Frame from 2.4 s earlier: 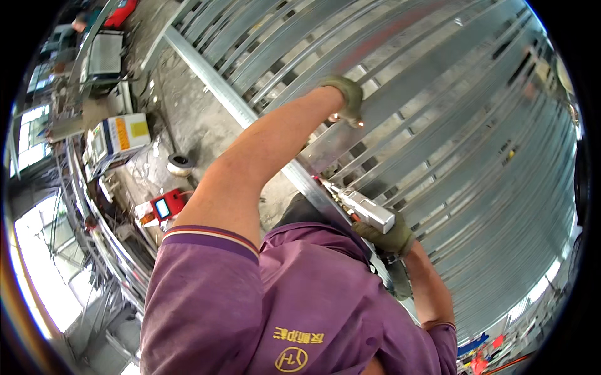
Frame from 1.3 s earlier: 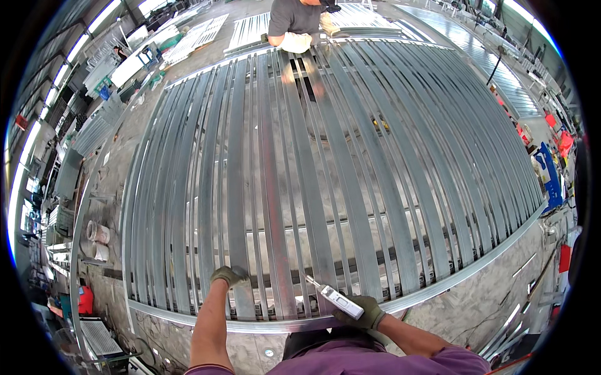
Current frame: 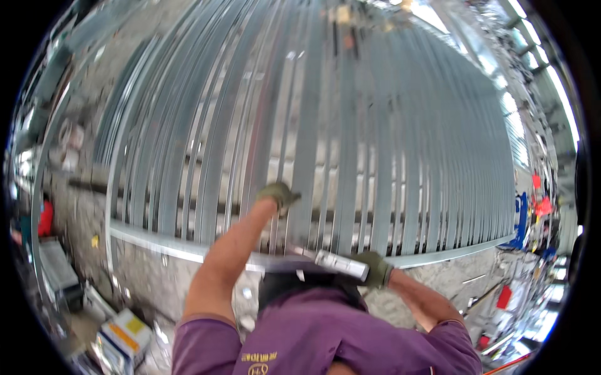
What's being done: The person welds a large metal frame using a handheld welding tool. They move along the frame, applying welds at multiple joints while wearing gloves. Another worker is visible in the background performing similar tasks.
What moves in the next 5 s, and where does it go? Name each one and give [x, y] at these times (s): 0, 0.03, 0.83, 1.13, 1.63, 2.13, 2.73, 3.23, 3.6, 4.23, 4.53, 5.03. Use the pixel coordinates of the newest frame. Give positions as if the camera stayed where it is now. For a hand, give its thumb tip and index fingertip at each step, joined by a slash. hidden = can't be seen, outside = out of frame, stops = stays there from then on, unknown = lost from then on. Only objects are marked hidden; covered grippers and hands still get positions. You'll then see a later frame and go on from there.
silver handheld laser welding gun: [338, 263] [344, 262] [335, 223] [325, 229] [320, 232] [316, 236] [316, 236] [317, 236] [318, 235] [321, 235] [323, 235] [328, 231]
left hand: [300, 196]/[283, 198] [296, 193]/[279, 195] [278, 207]/[271, 209] [274, 211]/[270, 212] [279, 208]/[273, 212] [280, 206]/[272, 212] [280, 206]/[273, 211] [280, 207]/[274, 210] [280, 208]/[274, 210] [280, 206]/[273, 207] [276, 208]/[272, 207] [276, 202]/[267, 206]
right hand: [342, 282]/[340, 265] [343, 282]/[339, 265] [340, 245]/[333, 234] [334, 248]/[323, 238] [329, 251]/[318, 242] [325, 252]/[314, 244] [325, 254]/[314, 244] [325, 253]/[315, 244] [327, 253]/[316, 244] [329, 253]/[320, 244] [331, 252]/[324, 244] [336, 248]/[329, 240]

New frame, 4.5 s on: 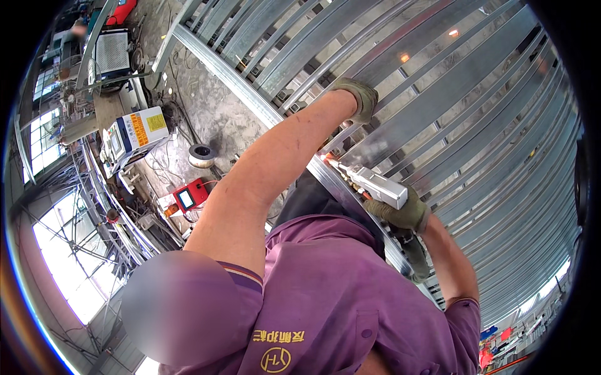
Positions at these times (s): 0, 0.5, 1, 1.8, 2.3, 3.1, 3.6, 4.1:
silver handheld laser welding gun: [377, 186] [386, 187] [387, 189] [371, 151] [349, 140] [322, 143] [320, 145] [328, 148]
left hand: [359, 116]/[357, 112] [364, 112]/[352, 106] [345, 91]/[331, 78] [345, 95]/[332, 81] [346, 94]/[332, 81] [335, 100]/[325, 86] [336, 97]/[328, 81] [339, 96]/[334, 69]
right hand: [368, 209]/[370, 193] [375, 211]/[378, 195] [374, 211]/[377, 191] [356, 179]/[355, 158] [338, 164]/[337, 145] [313, 167]/[328, 149] [313, 166]/[327, 148] [321, 166]/[321, 147]

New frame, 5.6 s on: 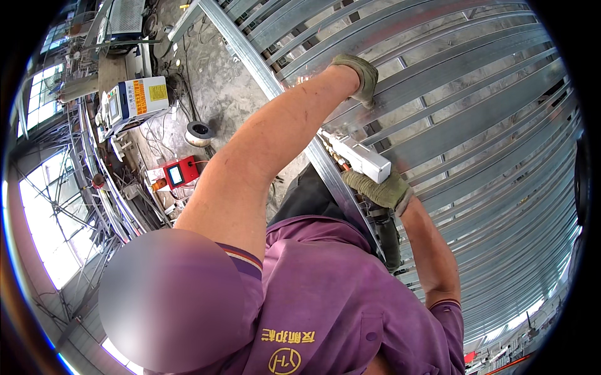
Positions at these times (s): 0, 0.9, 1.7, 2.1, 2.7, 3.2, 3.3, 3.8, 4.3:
left hand: [369, 107]/[358, 93] [367, 103]/[355, 94] [366, 102]/[355, 91] [365, 101]/[354, 88] [363, 100]/[353, 86] [361, 98]/[351, 84] [362, 97]/[352, 84] [364, 97]/[351, 83] [359, 93]/[347, 80]

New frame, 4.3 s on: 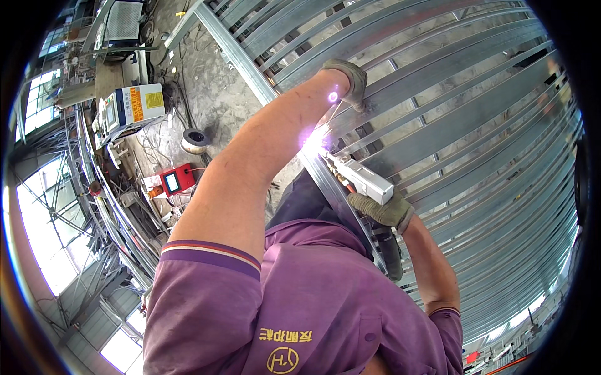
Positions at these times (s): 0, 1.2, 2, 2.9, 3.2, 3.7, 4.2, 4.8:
silver handheld laser welding gun: [364, 179] [369, 185] [376, 201] [337, 185] [324, 198] [333, 193] [346, 156] [345, 128]
left hand: [361, 110]/[349, 95] [353, 99]/[343, 86] [348, 96]/[327, 86] [340, 65]/[329, 62] [338, 77]/[330, 72] [334, 77]/[315, 72] [334, 76]/[317, 73] [336, 80]/[332, 76]
right hand: [350, 202]/[353, 186] [353, 205]/[358, 185] [353, 210]/[364, 199] [313, 183]/[326, 185] [301, 195]/[315, 193] [308, 200]/[326, 190] [322, 186]/[342, 177] [327, 152]/[330, 134]

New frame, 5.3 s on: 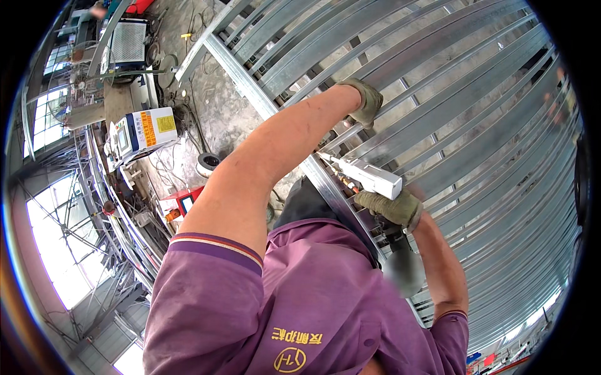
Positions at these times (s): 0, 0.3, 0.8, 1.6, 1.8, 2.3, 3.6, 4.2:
silver handheld laser welding gun: [370, 176] [367, 178] [365, 179] [364, 183] [365, 183] [366, 184] [371, 194] [372, 193]
left hand: [366, 125]/[359, 120] [367, 125]/[360, 119] [366, 125]/[358, 119] [367, 125]/[361, 118] [367, 125]/[359, 119] [365, 125]/[361, 116] [359, 87]/[348, 79] [347, 95]/[335, 86]
right hand: [357, 202]/[356, 185] [355, 203]/[355, 184] [352, 204]/[352, 184] [352, 205]/[354, 185] [353, 206]/[354, 186] [354, 207]/[354, 188] [352, 212]/[361, 199] [351, 212]/[360, 197]

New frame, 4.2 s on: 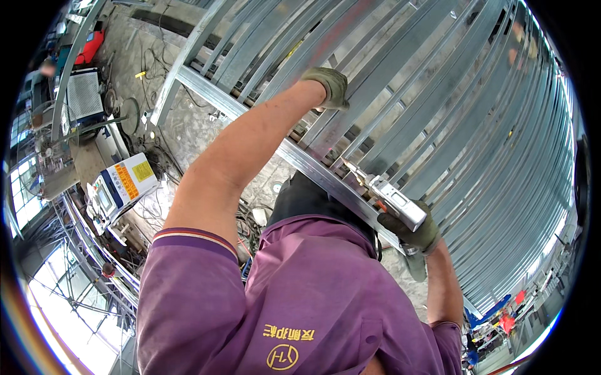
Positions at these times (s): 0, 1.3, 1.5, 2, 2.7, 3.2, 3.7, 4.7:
silver handheld laser welding gun: [395, 201] [361, 159] [361, 160] [361, 162] [364, 164] [365, 166] [366, 166] [369, 170]
right hand: [382, 223]/[384, 207] [355, 184]/[351, 166] [356, 187]/[352, 166] [357, 189]/[355, 172] [359, 190]/[356, 172] [360, 191]/[358, 173] [361, 192]/[359, 174] [362, 193]/[360, 178]

